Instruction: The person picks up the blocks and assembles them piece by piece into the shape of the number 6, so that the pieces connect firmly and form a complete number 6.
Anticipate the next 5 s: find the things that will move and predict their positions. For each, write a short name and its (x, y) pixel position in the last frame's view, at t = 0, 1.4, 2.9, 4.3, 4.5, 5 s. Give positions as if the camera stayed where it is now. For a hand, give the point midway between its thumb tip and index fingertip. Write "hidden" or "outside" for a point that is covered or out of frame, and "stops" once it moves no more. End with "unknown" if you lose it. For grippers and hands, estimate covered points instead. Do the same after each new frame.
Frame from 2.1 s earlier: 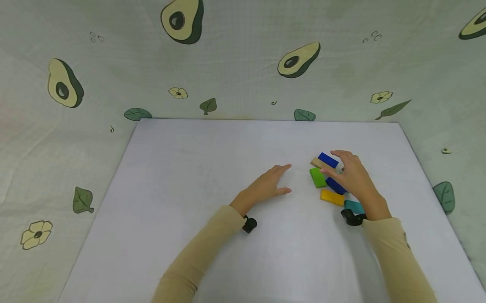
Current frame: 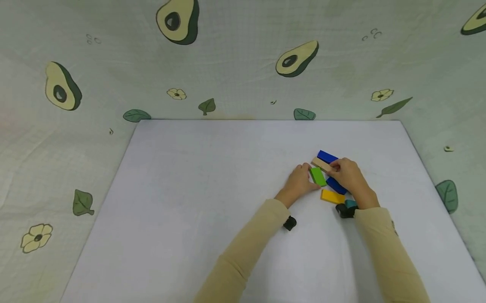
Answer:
green block: (317, 176) (293, 174) (253, 175) (241, 170) stops
plain wooden block: (322, 165) (305, 162) (270, 162) (256, 155) (253, 153) (251, 151)
left hand: (319, 179) (293, 176) (252, 176) (238, 168) stops
right hand: (334, 170) (314, 167) (277, 169) (256, 161) (253, 160) (252, 158)

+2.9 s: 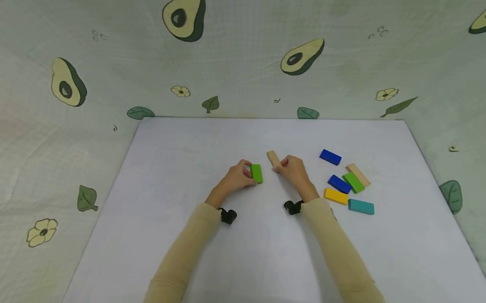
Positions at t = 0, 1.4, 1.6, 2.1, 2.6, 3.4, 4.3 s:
green block: (257, 173) (244, 168) (243, 167) (243, 165) (244, 163) stops
plain wooden block: (274, 160) (259, 153) (256, 151) (255, 149) (254, 147) stops
left hand: (255, 174) (242, 166) (241, 165) (241, 164) (241, 162) stops
right hand: (280, 167) (259, 159) (256, 158) (255, 156) (254, 155) stops

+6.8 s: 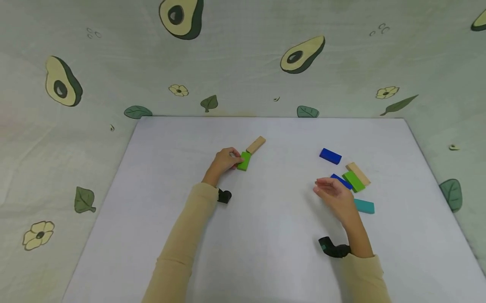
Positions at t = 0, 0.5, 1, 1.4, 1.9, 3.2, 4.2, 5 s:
yellow block: (336, 195) (336, 195) (336, 195) (334, 196) (335, 196) (312, 194) (275, 190) (255, 185)
right hand: (320, 186) (341, 194) (344, 197) (340, 197) (339, 199) (316, 196) (278, 193) (256, 189)

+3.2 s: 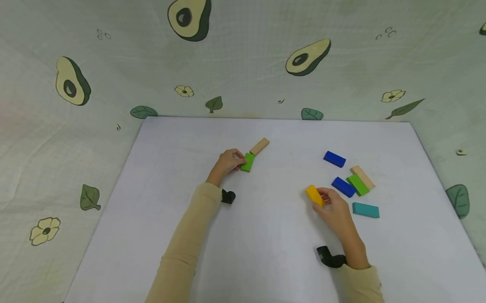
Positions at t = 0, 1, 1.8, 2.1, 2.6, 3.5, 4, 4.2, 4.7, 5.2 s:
yellow block: (315, 196) (279, 192) (258, 187) (253, 185) (247, 185) (246, 181) stops
right hand: (320, 199) (281, 195) (260, 190) (255, 189) (251, 186) (251, 182) stops

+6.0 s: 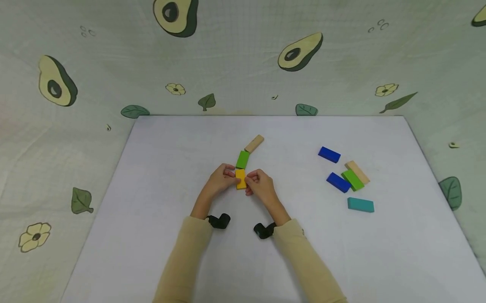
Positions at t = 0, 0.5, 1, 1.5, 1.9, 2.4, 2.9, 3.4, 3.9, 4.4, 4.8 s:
teal block: (361, 205) (361, 205) (361, 205) (361, 205) (361, 205) (361, 205) (361, 204) (360, 205) (359, 204) (357, 203) (351, 200)
right hand: (247, 179) (258, 181) (288, 184) (324, 186) (347, 188) (367, 195) (372, 203) (370, 209) (370, 210) (368, 209) (360, 206)

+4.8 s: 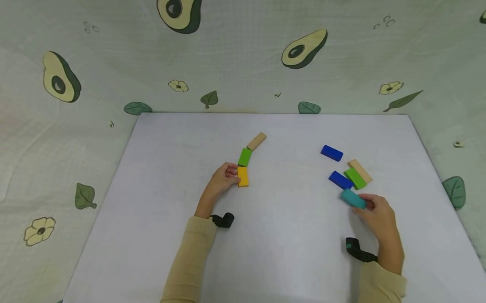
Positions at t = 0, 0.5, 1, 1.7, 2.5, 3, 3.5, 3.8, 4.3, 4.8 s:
teal block: (354, 199) (341, 194) (328, 194) (307, 194) (287, 196) (278, 199) (274, 200) (272, 201) (268, 201) (264, 201)
right hand: (362, 205) (348, 200) (334, 198) (313, 199) (292, 203) (283, 205) (279, 206) (277, 207) (271, 207) (267, 208)

